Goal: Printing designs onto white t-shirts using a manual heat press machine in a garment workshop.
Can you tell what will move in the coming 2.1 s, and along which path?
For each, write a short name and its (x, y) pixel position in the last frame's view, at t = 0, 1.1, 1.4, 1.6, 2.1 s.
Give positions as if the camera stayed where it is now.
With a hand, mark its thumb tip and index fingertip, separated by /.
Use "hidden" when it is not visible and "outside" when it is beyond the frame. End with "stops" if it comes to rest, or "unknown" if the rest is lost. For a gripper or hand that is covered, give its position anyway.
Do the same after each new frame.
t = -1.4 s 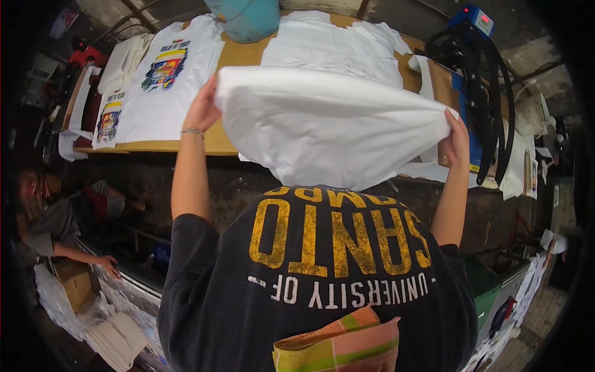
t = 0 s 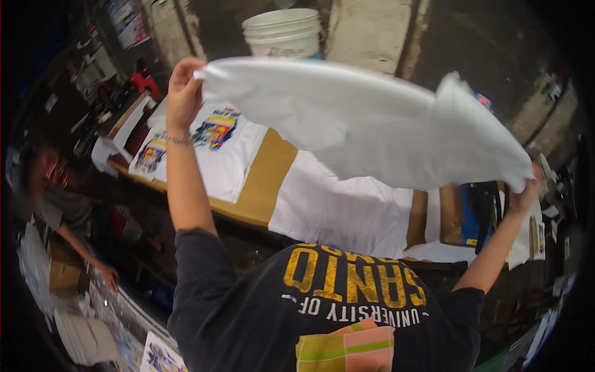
plain white t-shirt: (363, 126) (446, 171) (447, 199) (427, 197) (370, 212)
left hand: (211, 74)/(213, 62) (165, 111)/(163, 105) (183, 144)/(182, 144) (224, 136)/(228, 137) (301, 165)/(303, 159)
right hand: (516, 162)/(517, 149) (546, 210)/(549, 198) (544, 230)/(545, 219) (522, 211)/(523, 202) (440, 187)/(438, 182)

